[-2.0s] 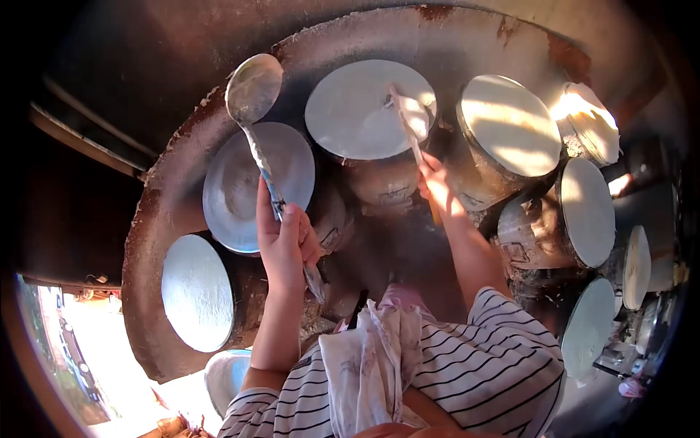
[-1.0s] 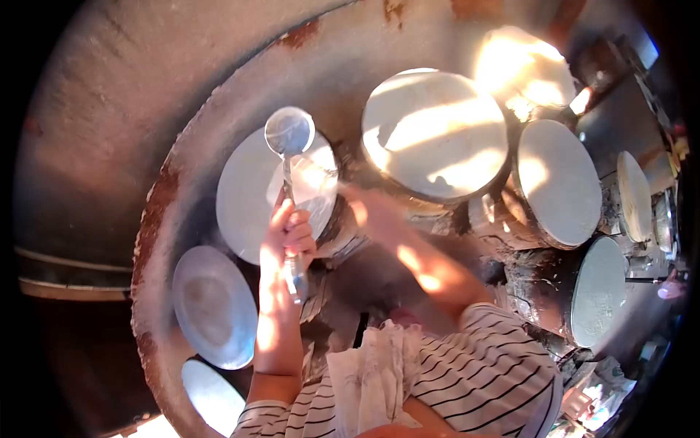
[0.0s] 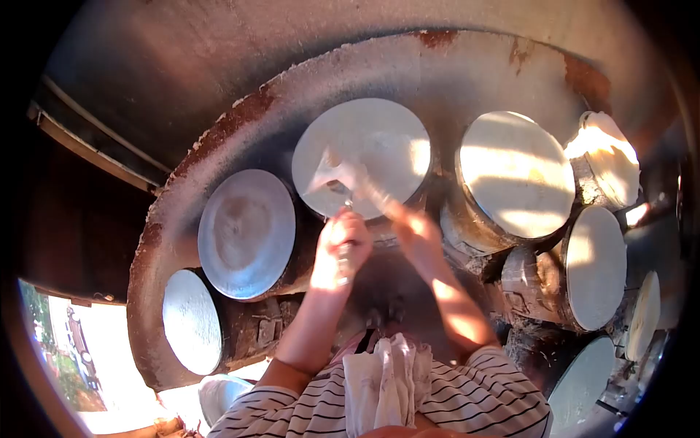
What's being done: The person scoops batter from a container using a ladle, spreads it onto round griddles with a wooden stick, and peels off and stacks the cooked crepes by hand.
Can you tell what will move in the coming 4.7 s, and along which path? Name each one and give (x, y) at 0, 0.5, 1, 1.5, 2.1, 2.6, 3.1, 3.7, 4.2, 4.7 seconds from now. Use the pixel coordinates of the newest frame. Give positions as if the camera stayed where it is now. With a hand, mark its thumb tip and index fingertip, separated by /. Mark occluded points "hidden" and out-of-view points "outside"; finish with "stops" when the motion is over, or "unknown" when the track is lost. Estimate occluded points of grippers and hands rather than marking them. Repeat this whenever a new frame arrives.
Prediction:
metal ladle: (348, 208) (246, 247) (230, 234) (236, 223) (225, 217) (213, 225) (197, 257) (183, 269) (204, 278) (227, 284)
flat wooden stick: (378, 198) (387, 255) (478, 241) (302, 241) (281, 223) (248, 219) (247, 219) (224, 216) (227, 212) (218, 217)
left hand: (340, 205)/(334, 224) (237, 245)/(231, 263) (219, 231)/(213, 250) (234, 227)/(237, 243) (232, 230)/(227, 214) (221, 240)/(213, 224) (206, 264)/(196, 249) (199, 280)/(189, 271) (221, 284)/(206, 279) (255, 308)/(237, 300)
right hand: (403, 205)/(401, 194) (418, 288)/(415, 273) (486, 277)/(492, 259) (309, 271)/(306, 253) (299, 260)/(293, 245) (276, 250)/(268, 239) (271, 249)/(263, 237) (256, 231)/(247, 226) (259, 210)/(249, 209) (250, 202)/(240, 204)

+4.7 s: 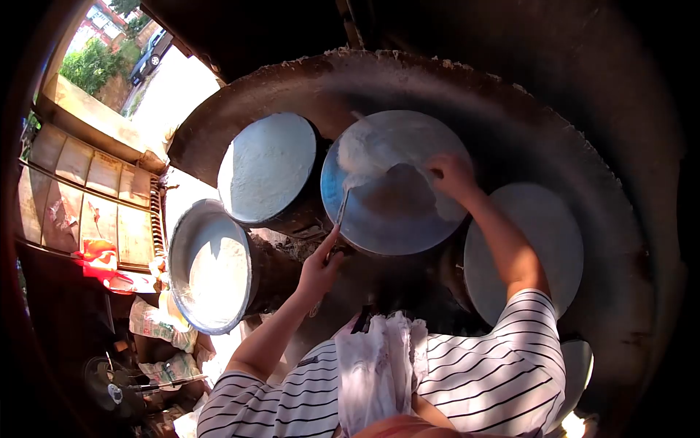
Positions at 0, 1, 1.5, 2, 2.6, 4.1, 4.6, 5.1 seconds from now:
metal ladle: (341, 214) (316, 233) (307, 259) (206, 220) (234, 224) (364, 170) (353, 189) (347, 219)
flat wooden stick: (399, 148) (410, 169) (408, 244) (324, 254) (374, 278) (441, 227) (401, 229) (362, 213)
left hand: (338, 261)/(332, 234) (322, 274)/(313, 246) (303, 298)/(299, 264) (198, 268)/(191, 230) (224, 277)/(220, 239) (359, 188)/(366, 162) (348, 199)/(346, 196) (343, 221)/(334, 232)
right hand: (438, 177)/(429, 167) (447, 208)/(433, 195) (441, 289)/(438, 278) (316, 270)/(324, 261) (366, 307)/(377, 293) (442, 253)/(447, 239) (417, 257)/(414, 242) (383, 264)/(392, 248)

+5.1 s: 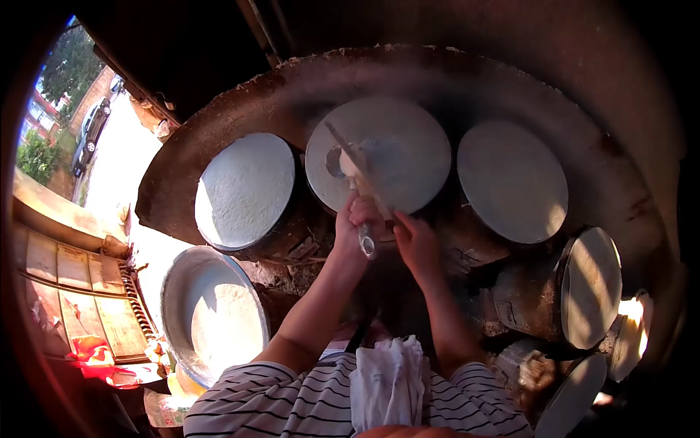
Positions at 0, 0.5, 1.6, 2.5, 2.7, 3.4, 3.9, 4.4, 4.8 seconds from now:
metal ladle: (353, 192) (173, 301) (245, 297) (245, 297) (245, 297) (245, 297) hidden hidden hidden
flat wooden stick: (366, 181) (392, 233) (320, 215) (327, 171) (334, 164) (312, 75) (559, 346) (637, 299) (630, 297)
thin round crepe: (245, 191) (245, 191) (239, 190) (261, 196) (245, 190) (233, 177) (501, 298) (585, 291) (580, 288)
left hand: (355, 188)/(351, 199) (175, 316)/(171, 320) (206, 225)/(205, 219) (201, 192)/(198, 199) (187, 180)/(186, 186) (156, 213)/(153, 212) (513, 243)/(512, 243) (614, 239)/(613, 234) (603, 237)/(601, 228)
right hand: (403, 220)/(406, 202) (407, 260)/(407, 247) (361, 269)/(358, 256) (353, 216)/(352, 207) (359, 212)/(359, 202) (298, 116)/(321, 107) (538, 349)/(543, 355) (614, 328)/(613, 333) (616, 319)/(616, 322)

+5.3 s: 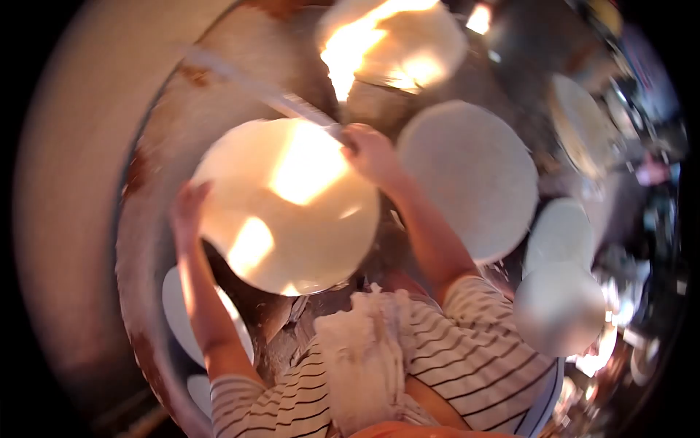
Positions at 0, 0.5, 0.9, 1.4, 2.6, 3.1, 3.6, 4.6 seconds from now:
flat wooden stick: (290, 105) (567, 154) (541, 114) (559, 122) (645, 162) (629, 186) (613, 237) (662, 217)
thin round crepe: (287, 206) (432, 182) (455, 184) (462, 182) (596, 113) (577, 125) (577, 125) hidden
thin round crepe: (560, 243) (560, 243) (560, 243) (560, 243) (560, 243) (560, 243) (564, 262) (663, 188)
left hand: (207, 184)/(204, 189) (406, 110)/(394, 109) (450, 109)/(438, 98) (467, 115)/(455, 110) (594, 117)/(599, 118) (583, 152)/(588, 152) (574, 206)/(571, 200) (675, 153)/(675, 147)
right hand: (346, 147)/(349, 138) (537, 211)/(543, 218) (542, 165)/(543, 166) (550, 177)/(555, 179) (628, 163)/(628, 161) (621, 199)/(619, 203) (596, 271)/(597, 272) (664, 203)/(664, 209)

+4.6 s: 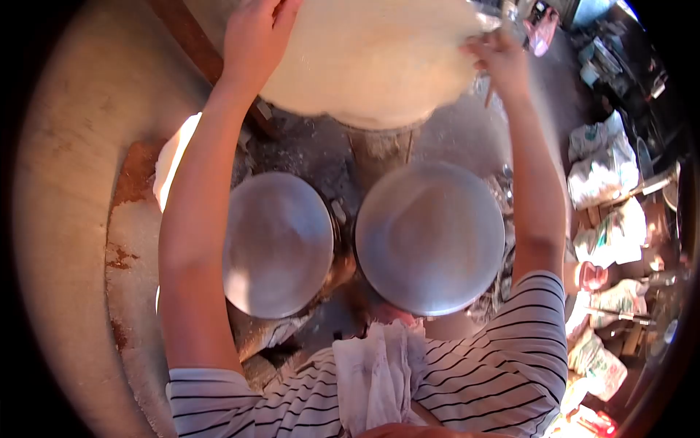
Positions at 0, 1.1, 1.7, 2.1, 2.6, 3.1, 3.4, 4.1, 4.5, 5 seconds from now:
metal ladle: hidden hidden outside outside outside outside hidden hidden hidden (272, 366)
flat wooden stick: (494, 60) (255, 200) outside outside outside outside hidden outside outside (360, 287)
thin round crepe: (366, 49) (375, 87) stops
left hand: (300, 3)/outside (248, 333)/(237, 321) outside outside outside outside unknown
right hand: (474, 43)/(484, 47) (300, 272)/(294, 275) outside outside outside outside outside outside outside (383, 327)/(378, 308)

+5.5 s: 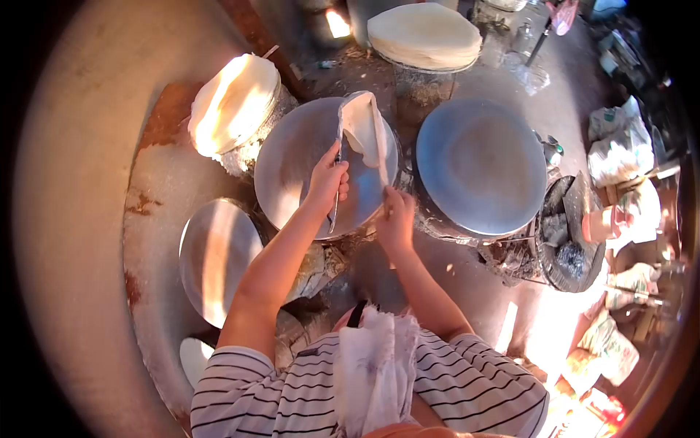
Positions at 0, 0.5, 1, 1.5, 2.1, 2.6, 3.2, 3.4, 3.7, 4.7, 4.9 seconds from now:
metal ladle: (338, 153) (289, 150) (270, 159) (249, 187) (268, 193) (292, 205) (319, 212) (317, 230) (301, 256) (196, 345) (189, 372)
flat wooden stick: (382, 162) (377, 165) (343, 146) (357, 148) (344, 125) (325, 142) (315, 153) (323, 159) (332, 164) (275, 237) (304, 252)
left hand: (349, 163)/(341, 142) (291, 172)/(292, 148) (282, 173)/(277, 152) (255, 198)/(257, 184) (289, 228)/(271, 206) (321, 253)/(299, 234) (344, 263)/(322, 240) (342, 280)/(320, 256) (329, 297)/(307, 280) (214, 332)/(207, 315) (210, 359)/(199, 336)
right hand: (387, 211)/(388, 190) (385, 225)/(380, 208) (372, 192)/(363, 174) (382, 193)/(373, 176) (385, 145)/(374, 138) (365, 143)/(349, 142) (349, 138)/(335, 138) (359, 139)/(350, 141) (369, 136)/(359, 140) (280, 258)/(284, 248) (310, 285)/(315, 272)

